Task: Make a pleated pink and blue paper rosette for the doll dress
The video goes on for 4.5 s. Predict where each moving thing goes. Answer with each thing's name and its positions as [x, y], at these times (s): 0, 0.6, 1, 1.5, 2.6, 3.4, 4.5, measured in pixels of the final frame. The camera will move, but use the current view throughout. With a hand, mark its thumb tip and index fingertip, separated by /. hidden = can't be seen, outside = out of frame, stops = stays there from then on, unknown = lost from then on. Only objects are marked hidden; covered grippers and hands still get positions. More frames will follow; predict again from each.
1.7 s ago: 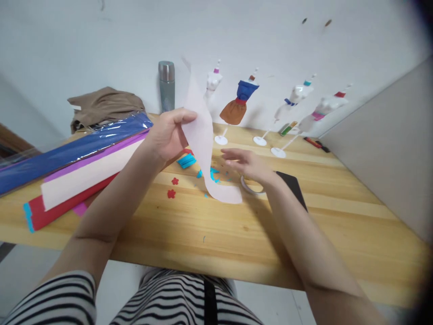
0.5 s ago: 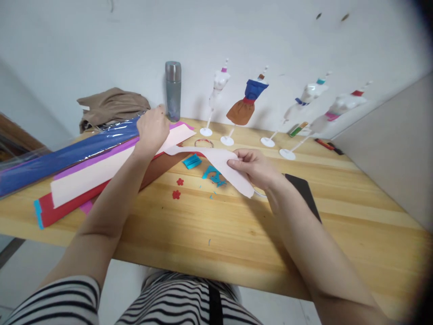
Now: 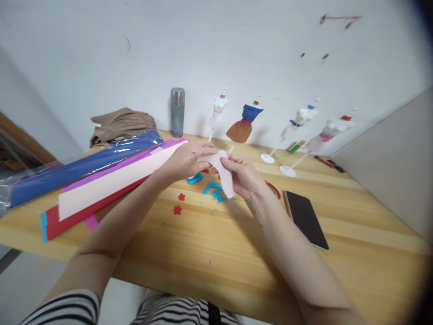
left hand: [209, 163]/[219, 155] [216, 171]/[215, 170] [220, 161]/[215, 165] [216, 163]/[215, 167] [225, 155]/[219, 157] [225, 155]/[218, 155] [217, 152]/[222, 154]
right hand: [216, 158]/[216, 159] [225, 157]/[228, 162] [220, 158]/[223, 169] [228, 157]/[234, 162] [231, 158]/[237, 162] [233, 158]/[243, 162] [233, 156]/[236, 153]

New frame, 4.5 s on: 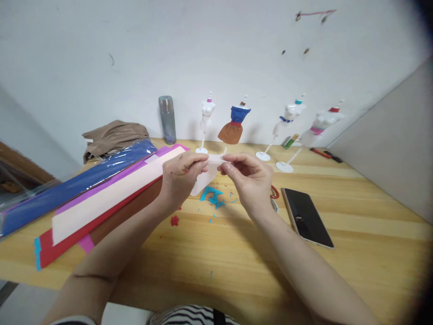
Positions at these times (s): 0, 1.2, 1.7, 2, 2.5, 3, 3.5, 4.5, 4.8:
left hand: [204, 161]/[210, 162] [208, 162]/[206, 163] [201, 160]/[210, 160] [200, 160]/[209, 162] [201, 160]/[209, 163] [203, 162]/[210, 165] [221, 173]/[218, 162] [214, 165]/[213, 164] [214, 165]/[212, 164]
right hand: [220, 164]/[223, 160] [223, 163]/[228, 160] [224, 163]/[224, 159] [222, 163]/[226, 163] [214, 170]/[221, 159] [215, 166]/[223, 166] [216, 166]/[224, 169] stops

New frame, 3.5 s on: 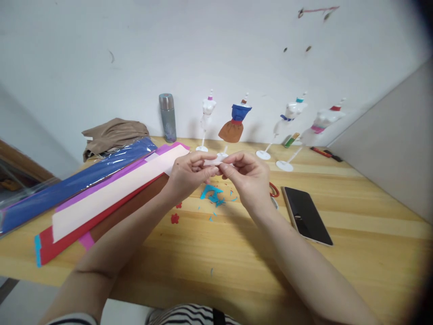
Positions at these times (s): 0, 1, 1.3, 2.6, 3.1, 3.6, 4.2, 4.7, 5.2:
left hand: [222, 170]/[218, 160] [215, 163]/[213, 162] [215, 163]/[213, 162] [208, 160]/[210, 158] [202, 159]/[211, 157] [207, 159]/[206, 160] [208, 160]/[206, 159] [206, 159]/[204, 158] [219, 171]/[214, 152]
right hand: [216, 163]/[225, 167] [216, 163]/[225, 166] [218, 164]/[227, 166] [222, 162]/[229, 164] [223, 161]/[222, 156] [223, 159]/[223, 162] [222, 162]/[226, 164] [222, 162]/[224, 163] [224, 160]/[224, 157]

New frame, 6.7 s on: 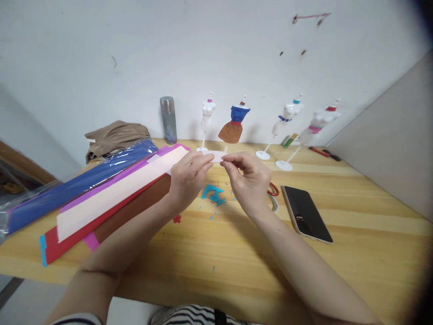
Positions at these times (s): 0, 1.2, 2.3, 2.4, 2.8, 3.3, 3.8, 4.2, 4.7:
left hand: [208, 159]/[214, 159] [209, 161]/[215, 159] [207, 159]/[213, 159] [207, 159]/[213, 160] [207, 159]/[213, 158] [205, 159]/[211, 160] [204, 162]/[211, 156] [206, 163]/[211, 159] [204, 161]/[206, 165]
right hand: [225, 160]/[221, 163] [221, 163]/[226, 152] [222, 162]/[224, 159] [222, 161]/[223, 160] [223, 161]/[222, 162] [222, 161]/[223, 165] stops

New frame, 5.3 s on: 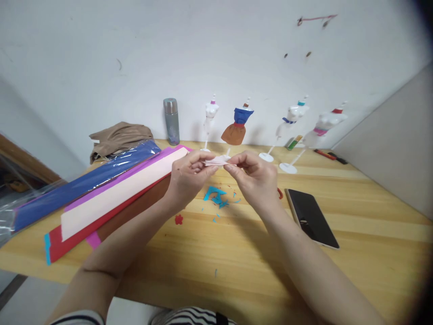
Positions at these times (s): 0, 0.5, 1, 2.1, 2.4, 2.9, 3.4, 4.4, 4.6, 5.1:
pale pink paper strip: [218, 162] [219, 161] [218, 161] [220, 162] [220, 159] [217, 163] [216, 168] [223, 171] [223, 170] [223, 166]
left hand: [218, 168]/[214, 159] [215, 167]/[215, 156] [218, 167]/[213, 163] [211, 164]/[213, 168] [212, 165]/[210, 169] [223, 171]/[214, 159] [223, 170]/[220, 171] [233, 173]/[223, 176] [229, 170]/[222, 173] [218, 167]/[221, 168]

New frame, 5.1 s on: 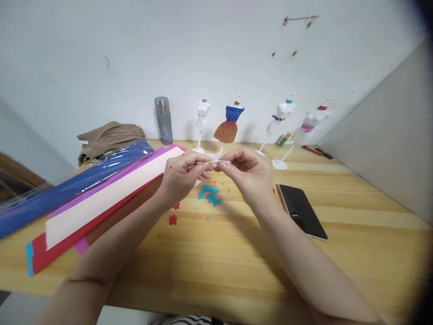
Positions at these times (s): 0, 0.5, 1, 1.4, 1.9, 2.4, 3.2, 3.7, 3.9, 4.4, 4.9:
left hand: [210, 164]/[212, 165] [209, 162]/[210, 163] [207, 164]/[212, 166] [204, 163]/[211, 165] [206, 164]/[212, 165] [205, 160]/[209, 160] [215, 166]/[216, 167] [212, 161]/[208, 162] [211, 159]/[209, 158] [207, 158]/[204, 157] [209, 160]/[205, 158]
right hand: [215, 162]/[223, 164] [216, 163]/[219, 159] [223, 162]/[223, 156] [227, 160]/[229, 154] [223, 165]/[225, 152] [210, 178]/[216, 145] [214, 164]/[221, 168] [216, 163]/[225, 166] [217, 162]/[224, 164] [220, 161]/[228, 162] [221, 161]/[231, 163]

